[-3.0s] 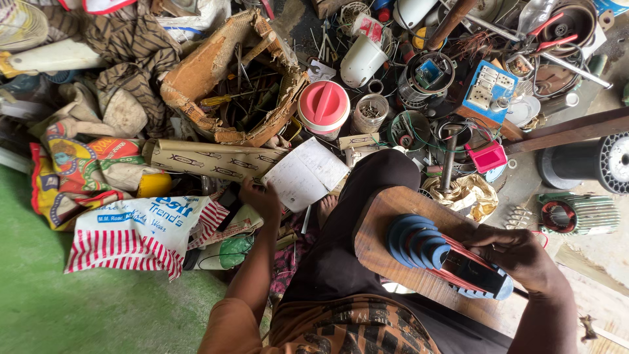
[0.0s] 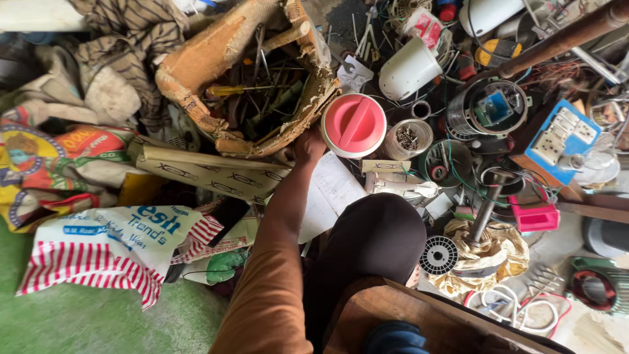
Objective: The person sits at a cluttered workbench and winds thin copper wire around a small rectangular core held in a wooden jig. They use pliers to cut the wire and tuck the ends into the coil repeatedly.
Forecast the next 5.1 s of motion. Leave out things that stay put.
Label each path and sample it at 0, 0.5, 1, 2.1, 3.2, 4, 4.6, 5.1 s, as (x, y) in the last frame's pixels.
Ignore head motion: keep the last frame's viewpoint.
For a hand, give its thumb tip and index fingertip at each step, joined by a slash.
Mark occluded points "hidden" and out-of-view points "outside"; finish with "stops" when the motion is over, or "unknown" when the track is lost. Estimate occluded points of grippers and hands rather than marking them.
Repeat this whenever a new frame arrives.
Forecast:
thin white string: hidden (318, 158) (325, 164) (432, 185) (455, 196) outside outside outside
left hand: (326, 128)/(321, 123) (302, 149)/(301, 149) (301, 152)/(299, 145) (441, 123)/(456, 109) (327, 67)/(333, 66) (417, 289)/(413, 232) outside (436, 313)/(432, 297)

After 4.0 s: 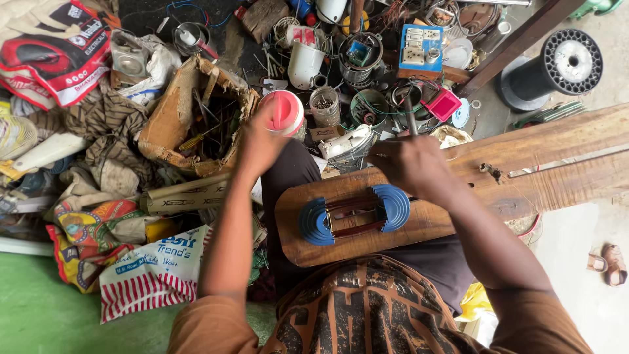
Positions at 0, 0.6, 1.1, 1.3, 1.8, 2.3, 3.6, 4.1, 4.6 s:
wooden winding jig with blue formers and copper coil: (472, 192) (472, 192) (472, 192) (472, 192) (472, 192) (472, 192) (470, 141) (447, 136) (457, 157)
thin white string: (329, 149) (334, 159) (329, 150) (366, 150) (346, 155) (318, 151) (325, 170) (334, 163) (339, 146)
left hand: (298, 130)/(283, 107) (297, 146)/(296, 140) (314, 135)/(309, 130) (320, 125)/(308, 102) (347, 160)/(351, 156) (348, 171)/(350, 161) (325, 172)/(328, 164) (328, 168)/(331, 164) (326, 123)/(330, 118)
right hand: (372, 160)/(371, 156) (405, 182)/(393, 175) (398, 181)/(375, 161) (378, 156)/(366, 141) (375, 152)/(370, 143) (359, 170)/(355, 161) (405, 117)/(406, 112) (354, 140)/(349, 132) (373, 105)/(373, 90)

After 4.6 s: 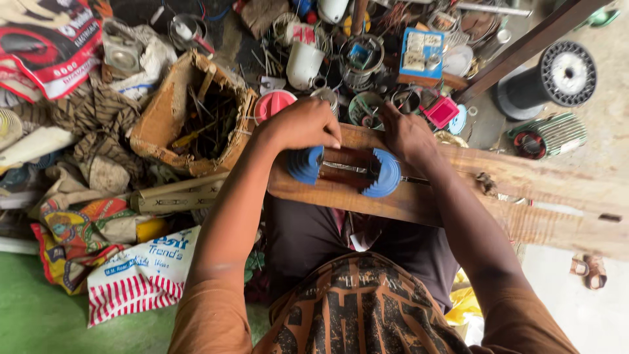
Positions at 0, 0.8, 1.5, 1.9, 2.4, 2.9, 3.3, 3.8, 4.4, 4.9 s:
wooden winding jig with blue formers and copper coil: (467, 192) (490, 188) (481, 194) (479, 195) (469, 196) stops
thin white string: (345, 169) (354, 140) (364, 144) (363, 145) (365, 145) (357, 141) (352, 146) stops
left hand: (333, 145)/(337, 139) (341, 141)/(350, 137) (349, 154)/(363, 154) (353, 152)/(361, 153) (363, 152)/(360, 143) (354, 141)/(352, 141) (353, 139)/(350, 137) (353, 139)/(351, 138) (347, 153)/(342, 128) (354, 157)/(345, 151)
right hand: (381, 125)/(381, 109) (366, 144)/(360, 140) (360, 153)/(349, 140) (360, 153)/(355, 142) (361, 155)/(353, 148) (363, 138)/(365, 126) (356, 150)/(368, 132) (358, 149)/(356, 143) stops

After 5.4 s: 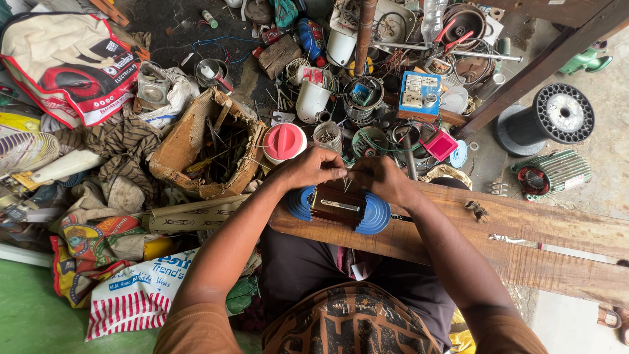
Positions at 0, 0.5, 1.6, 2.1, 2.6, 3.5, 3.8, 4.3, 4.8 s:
left hand: (345, 175)/(341, 174) (336, 175)/(334, 170) (346, 177)/(348, 181) (351, 168)/(349, 169) (345, 192)/(350, 184) (341, 184)/(353, 167) (320, 178)/(324, 174) (351, 177)/(356, 177) (314, 176)/(316, 177)
right hand: (351, 176)/(353, 177) (354, 195)/(363, 195) (355, 180)/(357, 190) (353, 185)/(355, 194) (357, 174)/(355, 184) (363, 164)/(359, 176) (363, 165)/(360, 177) (359, 173)/(356, 182) (359, 171)/(357, 181)

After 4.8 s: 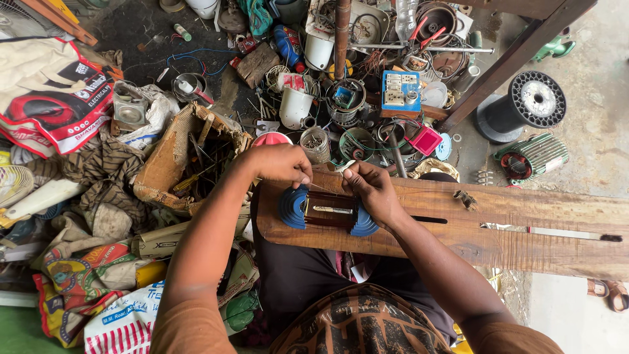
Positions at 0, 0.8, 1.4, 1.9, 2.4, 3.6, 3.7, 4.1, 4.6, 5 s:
thin white string: (327, 177) (347, 178) (347, 178) (341, 178) (337, 179) (339, 176) (334, 181) (339, 173) (350, 173) (351, 175)
left hand: (303, 181)/(305, 181) (340, 194)/(348, 187) (344, 194)/(350, 187) (333, 193)/(331, 182) (321, 190)/(318, 181) (329, 180)/(327, 182) (330, 177)/(328, 174) (328, 192)/(326, 186) (349, 177)/(351, 182) (343, 181)/(345, 183)
right hand: (346, 172)/(346, 182) (353, 165)/(349, 176) (352, 164)/(349, 175) (353, 164)/(351, 175) (350, 176)/(352, 189) (359, 166)/(360, 176) (356, 167)/(357, 178) (356, 168)/(357, 178) (357, 163)/(360, 176) (364, 161)/(365, 177)

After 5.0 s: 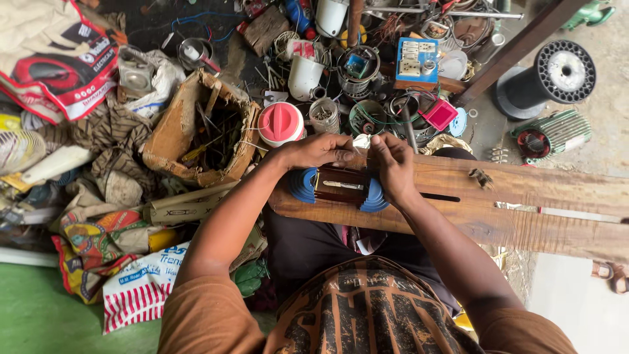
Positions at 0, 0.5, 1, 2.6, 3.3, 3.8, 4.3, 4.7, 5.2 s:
wooden winding jig with blue formers and copper coil: (467, 201) (474, 199) (474, 210) (381, 179) (387, 164) (392, 154) (425, 154) (434, 204) (434, 204)
thin white string: (362, 153) (345, 154) (331, 158) hidden hidden hidden (324, 131) (322, 162) (323, 166)
red-handled pliers: (442, 6) hidden hidden (432, 18) outside (414, 5) (486, 180) (422, 250) (368, 175)
left hand: (353, 159)/(354, 161) (337, 149)/(340, 143) (315, 162)/(314, 153) (331, 165)/(325, 164) unknown
right hand: (376, 139)/(375, 156) (497, 180)/(533, 150) (511, 280)/(523, 281) (429, 26)/(429, 27) (408, 2)/outside (415, 12)/(417, 2) (488, 142)/(473, 143) (412, 254)/(413, 203) (387, 190)/(363, 162)

